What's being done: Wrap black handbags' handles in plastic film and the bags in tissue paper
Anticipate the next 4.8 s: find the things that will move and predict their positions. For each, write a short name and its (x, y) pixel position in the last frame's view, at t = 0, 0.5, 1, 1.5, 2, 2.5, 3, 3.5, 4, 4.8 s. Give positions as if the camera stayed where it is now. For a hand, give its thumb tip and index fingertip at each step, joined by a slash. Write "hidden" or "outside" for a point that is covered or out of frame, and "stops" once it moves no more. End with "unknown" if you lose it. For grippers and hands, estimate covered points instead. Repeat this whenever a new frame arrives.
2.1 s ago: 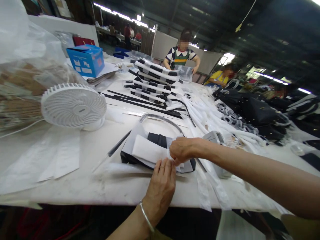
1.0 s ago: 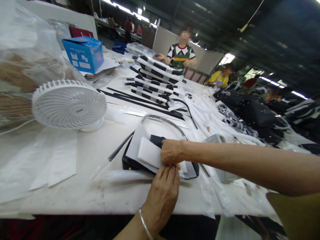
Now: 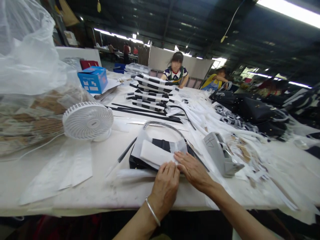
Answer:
right hand: (178, 164)/(172, 157) (177, 148)/(171, 146) (174, 153)/(169, 148) (174, 149)/(168, 152) (172, 147)/(171, 149) (174, 149)/(166, 150) (174, 149)/(169, 152) (172, 149)/(170, 151) (176, 147)/(171, 149) (173, 149)/(171, 151)

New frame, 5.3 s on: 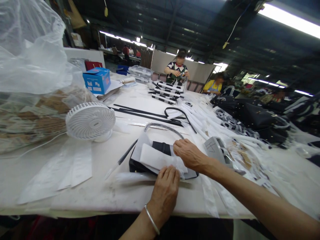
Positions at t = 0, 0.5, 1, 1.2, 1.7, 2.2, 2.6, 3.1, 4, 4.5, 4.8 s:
left hand: (173, 182)/(180, 172) (172, 183)/(180, 172) (174, 182)/(180, 172) (175, 182)/(180, 171) (174, 182)/(180, 173) (176, 181)/(182, 171) (153, 170)/(158, 157) (148, 170)/(154, 156) (142, 173)/(151, 163) (141, 171)/(147, 168) (140, 177)/(148, 170)
right hand: (182, 153)/(177, 155) (186, 152)/(182, 154) (176, 153)/(174, 152) (176, 152)/(177, 149) (177, 169)/(172, 159) (173, 178)/(168, 164) (172, 178)/(167, 165) (167, 170)/(166, 155) (153, 172)/(149, 161) (153, 174)/(149, 162) (155, 172)/(148, 163)

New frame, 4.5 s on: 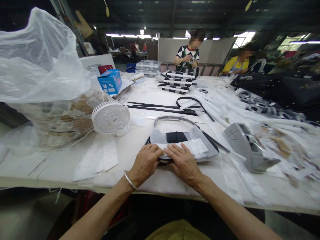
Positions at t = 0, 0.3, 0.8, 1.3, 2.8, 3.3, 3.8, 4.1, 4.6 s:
left hand: (157, 158)/(163, 155) (157, 163)/(164, 157) (157, 161)/(163, 155) (160, 161)/(164, 153) (161, 154)/(167, 145) (163, 159)/(167, 155) (158, 158)/(166, 152) stops
right hand: (170, 161)/(164, 150) (171, 159)/(163, 152) (167, 159)/(164, 150) (167, 158)/(164, 149) (172, 153)/(167, 145) (171, 157)/(165, 150) stops

